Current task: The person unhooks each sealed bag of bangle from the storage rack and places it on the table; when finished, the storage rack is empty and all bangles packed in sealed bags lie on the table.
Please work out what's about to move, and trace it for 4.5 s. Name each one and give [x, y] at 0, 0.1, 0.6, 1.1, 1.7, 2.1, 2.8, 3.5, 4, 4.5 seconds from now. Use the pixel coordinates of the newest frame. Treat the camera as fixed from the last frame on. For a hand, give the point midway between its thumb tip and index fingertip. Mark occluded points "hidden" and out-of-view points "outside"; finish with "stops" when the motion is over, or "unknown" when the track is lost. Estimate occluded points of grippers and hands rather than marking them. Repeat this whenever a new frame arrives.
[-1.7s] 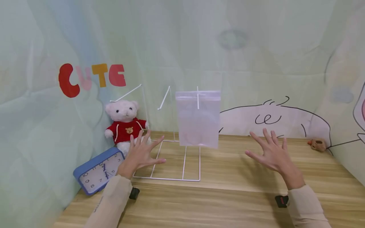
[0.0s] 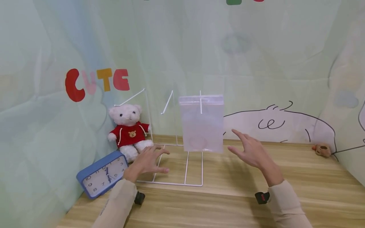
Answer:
sealed bag with pink bangle: [202, 124] [202, 124] [202, 124] [202, 124] [202, 124] [203, 123] [209, 123] [214, 122] [216, 121] [218, 120]
left hand: [163, 161] [162, 162] [163, 168] [163, 172] stops
right hand: [223, 137] [222, 136] [219, 131] [215, 129] [213, 132] [214, 133] [222, 127] [229, 121] [232, 116] [233, 116]

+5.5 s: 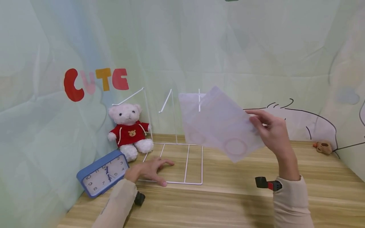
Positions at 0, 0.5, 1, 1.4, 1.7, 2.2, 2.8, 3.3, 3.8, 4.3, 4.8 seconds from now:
sealed bag with pink bangle: [225, 124] [229, 127] [229, 128] [230, 127] [236, 124] [249, 119] [262, 114] [261, 118] [254, 125] [245, 129] [239, 139]
right hand: [240, 116] [243, 118] [245, 117] [247, 117] [256, 116] [272, 114] [284, 111] [278, 114] [265, 119] [250, 124] [242, 129]

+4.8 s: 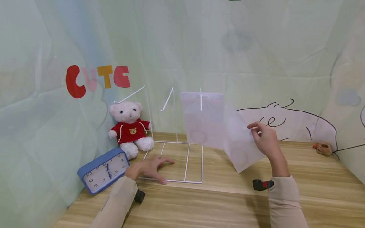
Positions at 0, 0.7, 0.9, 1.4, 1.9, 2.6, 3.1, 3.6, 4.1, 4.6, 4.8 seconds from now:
sealed bag with pink bangle: [240, 138] [238, 146] [236, 148] [235, 154] [231, 160] [227, 165] [224, 168] stops
right hand: [243, 129] [242, 134] [241, 136] [238, 142] [236, 153] [234, 161] [237, 164] [227, 144] [215, 134] [211, 131] [211, 131]

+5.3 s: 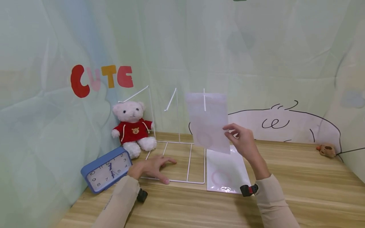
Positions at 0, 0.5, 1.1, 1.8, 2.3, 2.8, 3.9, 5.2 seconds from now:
sealed bag with peach-pink bangle: [209, 122] [209, 123] [212, 122] [218, 121] [219, 121] [224, 121] [231, 127] [234, 129]
right hand: [217, 131] [218, 131] [221, 131] [228, 127] [229, 125] [234, 120] [244, 123] [248, 126]

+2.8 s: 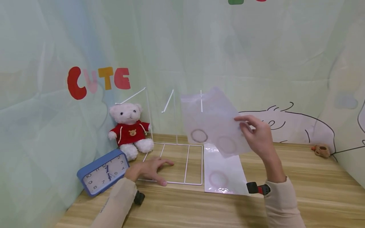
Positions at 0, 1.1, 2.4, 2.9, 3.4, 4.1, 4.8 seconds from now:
sealed bag with peach-pink bangle: [221, 122] [228, 128] [231, 131] [233, 130] [246, 125] [272, 126] [270, 141]
right hand: [231, 121] [240, 124] [244, 127] [247, 127] [264, 125] [286, 124] [275, 134]

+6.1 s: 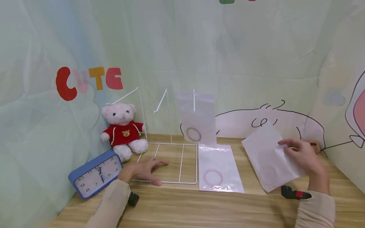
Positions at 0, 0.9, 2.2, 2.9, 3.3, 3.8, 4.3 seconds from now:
sealed bag with peach-pink bangle: [273, 157] [261, 169] [257, 173] stops
right hand: [272, 145] [265, 159] [267, 159] [247, 145] [239, 142] [229, 139] [217, 140]

